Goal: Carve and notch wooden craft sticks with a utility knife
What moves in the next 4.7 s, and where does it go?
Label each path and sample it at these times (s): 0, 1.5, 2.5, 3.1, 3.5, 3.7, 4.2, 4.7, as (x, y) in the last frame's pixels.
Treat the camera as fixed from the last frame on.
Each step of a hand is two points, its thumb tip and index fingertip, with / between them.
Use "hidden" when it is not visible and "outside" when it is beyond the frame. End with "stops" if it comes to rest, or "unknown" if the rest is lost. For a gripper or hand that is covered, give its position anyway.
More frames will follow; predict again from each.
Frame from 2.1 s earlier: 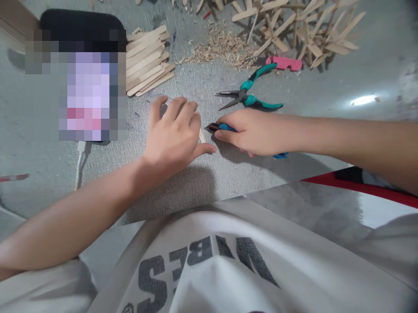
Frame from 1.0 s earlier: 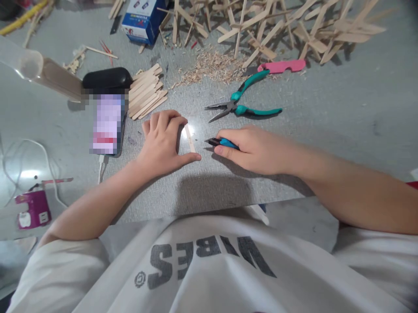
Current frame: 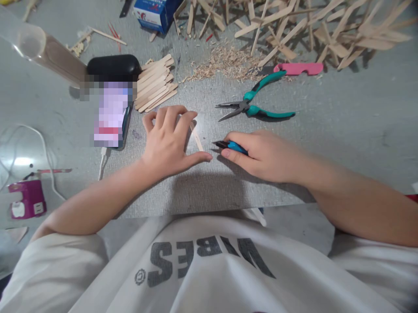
blue and black utility knife: (236, 147) (242, 143) (238, 148) (231, 154) (225, 154) stops
wooden craft stick: (197, 137) (205, 151) (206, 158) (209, 153) stops
left hand: (214, 157)/(195, 121) (193, 154)/(198, 150) (200, 199)/(211, 167) (209, 204)/(218, 159) stops
right hand: (219, 153)/(234, 155) (221, 151)/(240, 155) (223, 153)/(237, 157) (224, 158)/(231, 165) (218, 158)/(227, 161) stops

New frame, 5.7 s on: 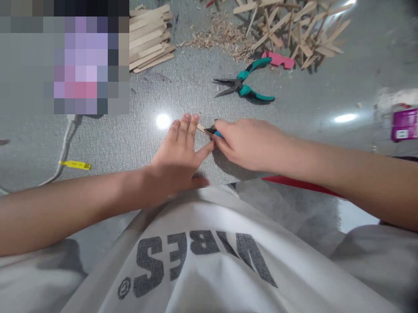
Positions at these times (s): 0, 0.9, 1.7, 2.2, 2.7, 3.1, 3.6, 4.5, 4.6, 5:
blue and black utility knife: (218, 134) (221, 135) (221, 128) (227, 112) (230, 125) (235, 130) (217, 116) (230, 135) (219, 111) (217, 117)
wooden craft stick: (202, 130) (204, 130) (203, 131) (202, 93) (198, 102) (200, 101) (197, 104) (198, 99) (198, 99) (198, 104)
left hand: (203, 181)/(210, 139) (201, 181)/(213, 139) (198, 180)/(214, 139) (211, 114)/(202, 114) (200, 117)/(195, 137) (201, 115)/(203, 131) (194, 119)/(191, 134) (197, 113)/(196, 132) (196, 113)/(195, 132) (190, 118)/(191, 133)
right hand: (215, 137)/(218, 138) (218, 139)/(222, 139) (214, 133)/(230, 139) (214, 119)/(227, 122) (205, 113)/(224, 129) (211, 110)/(219, 127) (207, 117)/(220, 130) (204, 111)/(214, 126) (206, 113)/(220, 125) (203, 117)/(216, 131)

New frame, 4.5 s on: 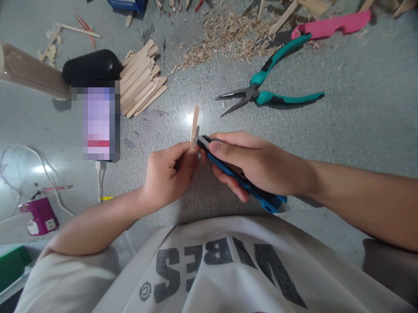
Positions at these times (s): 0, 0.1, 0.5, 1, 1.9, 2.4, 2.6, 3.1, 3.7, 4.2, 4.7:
blue and black utility knife: (235, 174) (219, 146) (219, 150) (224, 147) (229, 172) (224, 143) (244, 165) (228, 154) (225, 158) (227, 153) (222, 153)
wooden craft stick: (194, 133) (194, 133) (198, 135) (194, 133) (198, 135) (199, 131) (203, 131) (201, 156) (207, 154) (211, 156) (202, 153)
left hand: (195, 149)/(197, 169) (194, 149)/(196, 168) (190, 152)/(194, 167) (195, 148)/(197, 167) (191, 154)/(197, 155) (196, 145)/(195, 151) (195, 149)/(190, 161) (210, 169)/(194, 146) (216, 159)/(195, 147) (202, 158)/(197, 155) (186, 153)/(191, 154)
right hand: (203, 146)/(214, 164) (204, 149)/(220, 163) (204, 152)/(219, 167) (204, 149)/(226, 163) (202, 150)/(222, 164) (203, 148)/(211, 154) (208, 145)/(214, 153) (214, 160)/(230, 168) (216, 164)/(227, 170) (224, 163)/(232, 164) (223, 160)/(229, 167)

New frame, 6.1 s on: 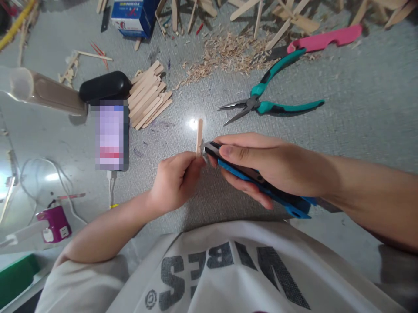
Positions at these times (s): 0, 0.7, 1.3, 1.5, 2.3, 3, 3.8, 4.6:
blue and black utility knife: (251, 178) (238, 180) (230, 176) (231, 178) (239, 180) (221, 154) (235, 177) (225, 154)
left hand: (198, 158)/(201, 169) (198, 156)/(205, 166) (196, 156)/(204, 163) (197, 157)/(198, 169) (196, 157)/(199, 165) (200, 155)/(198, 172) (204, 152)/(199, 174) (202, 152)/(205, 166)
right hand: (209, 148)/(219, 167) (207, 154)/(222, 168) (208, 153)/(221, 169) (209, 154)/(224, 169) (203, 155)/(209, 163) (206, 158)/(216, 165) (200, 154)/(207, 164) (205, 159)/(212, 166)

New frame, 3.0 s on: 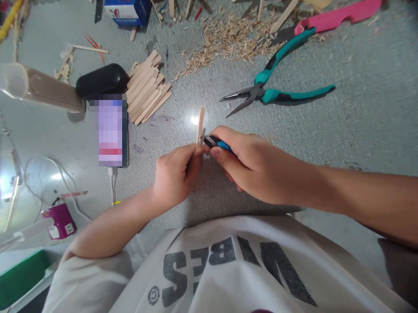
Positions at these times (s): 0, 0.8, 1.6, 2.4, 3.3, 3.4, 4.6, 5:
blue and black utility knife: (223, 146) (238, 170) (228, 146) (237, 174) (245, 172) (245, 171) (228, 150) (227, 151)
left hand: (201, 149)/(199, 166) (206, 145)/(201, 168) (203, 145)/(207, 159) (206, 147)/(207, 162) (204, 142)/(205, 160) (204, 141)/(206, 158) (199, 137)/(198, 149) (198, 141)/(199, 152)
right hand: (208, 151)/(218, 158) (202, 147)/(209, 157) (206, 152)/(214, 159) (210, 152)/(217, 162) (204, 151)/(206, 157) (203, 148)/(205, 155) (208, 154)/(198, 150) (204, 155)/(196, 147)

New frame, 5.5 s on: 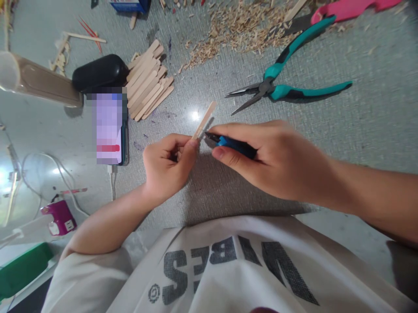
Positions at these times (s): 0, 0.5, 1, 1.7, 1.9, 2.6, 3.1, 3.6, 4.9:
blue and black utility knife: (235, 145) (232, 151) (228, 151) (229, 143) (227, 146) (229, 150) (224, 150) (228, 146) (222, 146)
wooden craft stick: (201, 127) (203, 128) (202, 135) (200, 133) (202, 133) (205, 139) (206, 139) (200, 138) (200, 134)
left hand: (201, 136)/(196, 153) (197, 141)/(198, 152) (195, 146)/(195, 156) (191, 143)/(194, 154) (194, 143)/(195, 155) (199, 146)/(197, 158) (202, 147)/(197, 161) (191, 140)/(193, 153) (190, 138)/(189, 155)
right hand: (208, 151)/(203, 149) (208, 156)/(199, 144) (213, 153)/(205, 142) (218, 146)/(211, 129) (216, 148)/(208, 133) (217, 152)/(210, 145) (219, 153)/(213, 143) (220, 148)/(210, 137) (214, 149)/(210, 131)

